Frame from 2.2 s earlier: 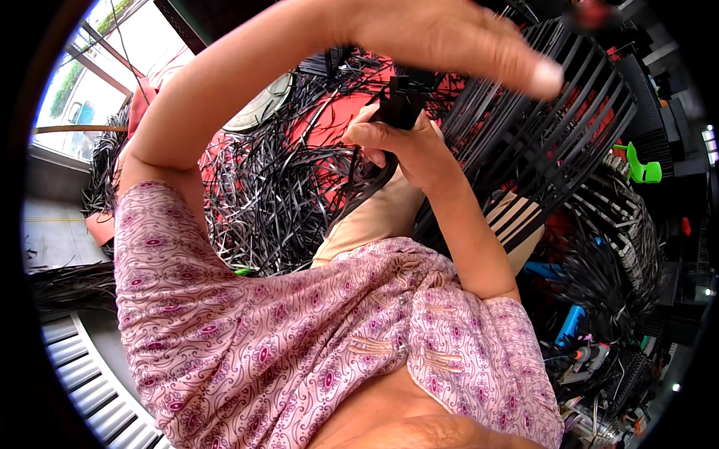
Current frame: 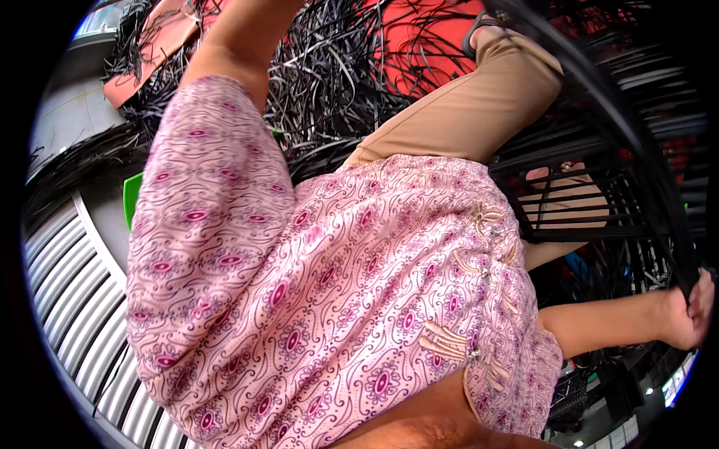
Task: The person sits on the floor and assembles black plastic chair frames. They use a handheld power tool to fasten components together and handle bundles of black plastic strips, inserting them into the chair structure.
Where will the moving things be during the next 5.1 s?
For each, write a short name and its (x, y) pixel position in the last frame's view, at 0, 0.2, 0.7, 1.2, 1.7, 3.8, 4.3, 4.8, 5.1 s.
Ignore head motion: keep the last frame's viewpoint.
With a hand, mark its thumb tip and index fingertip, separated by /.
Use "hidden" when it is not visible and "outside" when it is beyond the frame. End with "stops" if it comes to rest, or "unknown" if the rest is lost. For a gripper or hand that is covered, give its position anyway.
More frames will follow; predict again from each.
bundle of black plastic strips: hidden (591, 134) (590, 131) (595, 135) (593, 127) hidden (595, 160) (631, 160) (678, 206)
left hand: outside (382, 4)/(378, 1) (382, 79)/(377, 71) (314, 31)/(315, 37) outside outside (674, 176)/(661, 129) (673, 196)/(662, 182) (666, 218)/(643, 200)

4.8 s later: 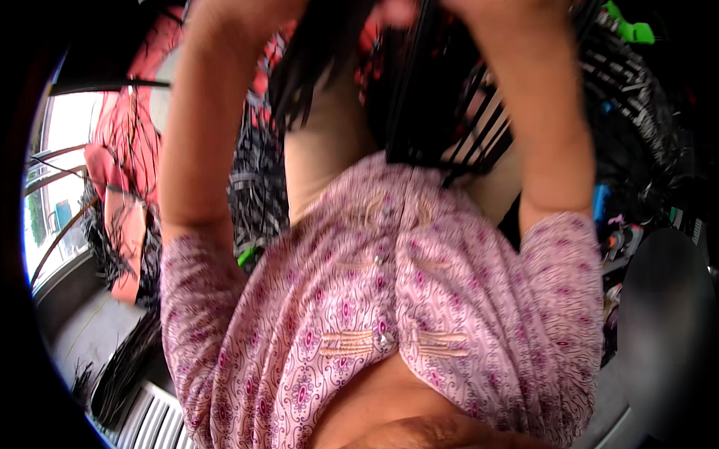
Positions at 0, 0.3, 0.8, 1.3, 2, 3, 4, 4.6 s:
bundle of black plastic strips: (320, 45) outside (521, 50) (513, 96) (481, 31) (466, 14) (526, 13) (518, 0)
black slatted chair frame: (455, 67) (455, 67) (455, 67) (455, 67) (455, 67) (455, 67) outside outside
left hand: outside (491, 4)/(463, 26) (504, 67)/(494, 83) (494, 70)/(495, 118) (492, 62)/(472, 65) (475, 65)/(466, 62) (527, 38)/(510, 25) (505, 25)/outside

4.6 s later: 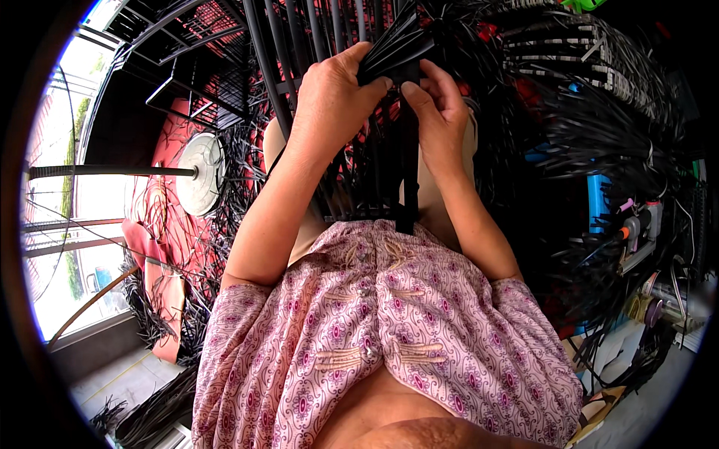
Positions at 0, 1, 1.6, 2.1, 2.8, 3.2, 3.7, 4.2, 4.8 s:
bundle of black plastic strips: (388, 54) (389, 58) (387, 60) (381, 57) (385, 53) (385, 55) (386, 59) (384, 54) (372, 57)
right hand: (407, 85)/(417, 62) (403, 92)/(414, 65) (395, 95)/(413, 67) (387, 94)/(406, 63) (394, 92)/(408, 63) (412, 83)/(406, 65) (405, 81)/(405, 64) (406, 83)/(404, 64) (398, 84)/(396, 65)

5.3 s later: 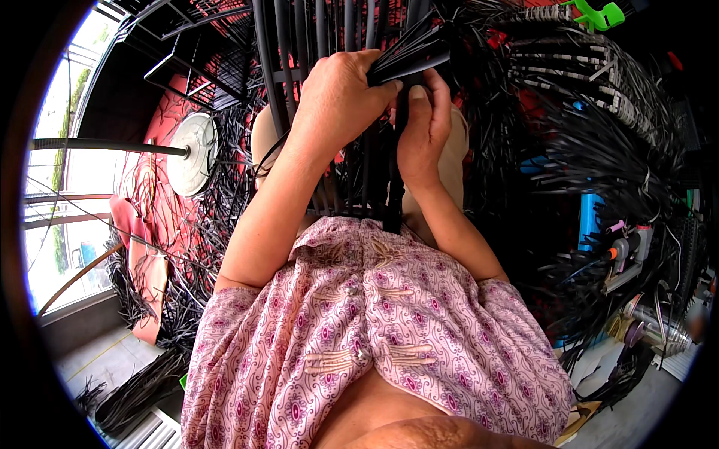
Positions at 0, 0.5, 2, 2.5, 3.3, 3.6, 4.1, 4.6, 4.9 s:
bundle of black plastic strips: (400, 59) (393, 57) (435, 57) (436, 53) (438, 62) (437, 63) (435, 62) (312, 51) (346, 50)
black slatted chair frame: (343, 70) (359, 49) (358, 97) (356, 99) (350, 101) (350, 100) (350, 101) (347, 110) (347, 110)
gray and red staple gun: (629, 247) (629, 247) (641, 261) (633, 238) (471, 184) (470, 181) (471, 185) (558, 190) (548, 187)
left hand: (393, 85)/(388, 70) (391, 79)/(381, 63) (418, 90)/(397, 52) (416, 86)/(400, 56) (417, 92)/(407, 65) (417, 92)/(408, 64) (419, 88)/(405, 60) (362, 49)/(353, 50) (364, 75)/(385, 72)
right hand: (417, 91)/(416, 72) (452, 104)/(464, 83) (644, 248)/(644, 257) (589, 247)/(613, 235) (491, 210)/(511, 151) (491, 205)/(511, 149) (490, 210)/(510, 158) (530, 218)/(543, 206) (523, 214)/(538, 201)

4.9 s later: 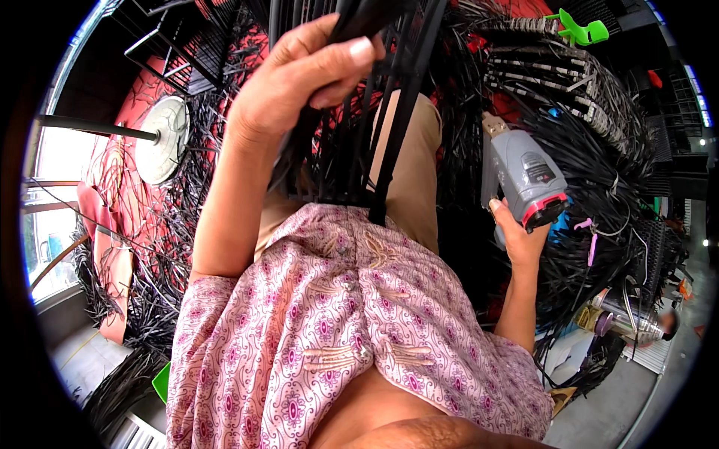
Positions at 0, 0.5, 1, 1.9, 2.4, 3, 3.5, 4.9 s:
bundle of black plastic strips: (354, 25) (386, 31) (384, 44) (360, 45) (363, 49) (362, 49) (368, 47) (360, 65)
black slatted chair frame: (348, 73) (348, 73) (348, 73) (349, 79) (344, 80) (343, 82) (345, 78) (350, 94)
gray and red staple gun: (524, 173) (518, 173) (514, 174) (499, 182) (472, 167) (468, 164) (474, 158) (542, 211)
left hand: (370, 47)/(384, 51) (393, 57)/(402, 76) (396, 70)/(391, 78) (372, 73)/(367, 55) (377, 74)/(370, 57) (378, 71)/(371, 53) (383, 69)/(369, 49) (372, 96)/(364, 83)
right hand: (496, 202)/(511, 191) (491, 204)/(508, 190) (488, 204)/(505, 191) (479, 217)/(498, 187) (468, 200)/(490, 148) (465, 195)/(488, 144) (465, 188)/(486, 141) (507, 231)/(523, 222)

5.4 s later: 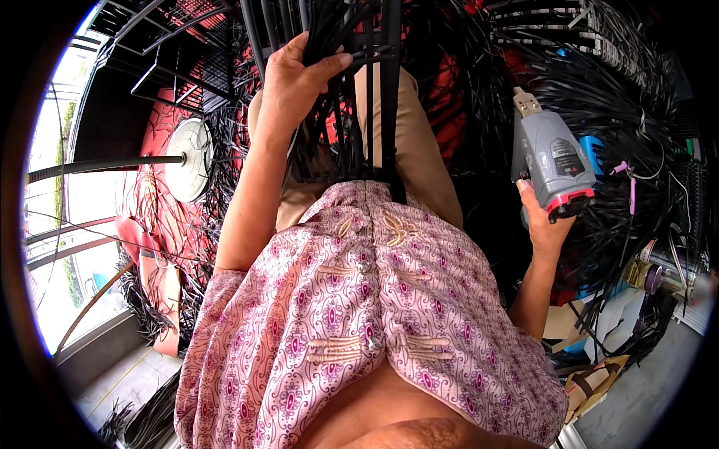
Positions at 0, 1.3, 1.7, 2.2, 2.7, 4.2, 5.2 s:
bundle of black plastic strips: (326, 34) (340, 58) (351, 48) (352, 45) (354, 47) (362, 39) (278, 55)
black slatted chair frame: (328, 54) (330, 61) (327, 59) (329, 60) (326, 62) (335, 54) (339, 68)
gray and red staple gun: (553, 157) (503, 150) (474, 140) (451, 132) (449, 129) (531, 104) (614, 184)
left hand: (350, 57)/(342, 48) (363, 83)/(357, 91) (365, 74)/(353, 79) (365, 69)/(355, 73) (365, 67)/(350, 70) (370, 59)/(350, 57) (302, 54)/(315, 56)
right hand: (520, 182)/(539, 173) (482, 187)/(494, 163) (465, 175)/(485, 125) (449, 164)/(465, 114) (448, 158)/(464, 111) (500, 144)/(511, 130) (542, 100)/(551, 91)

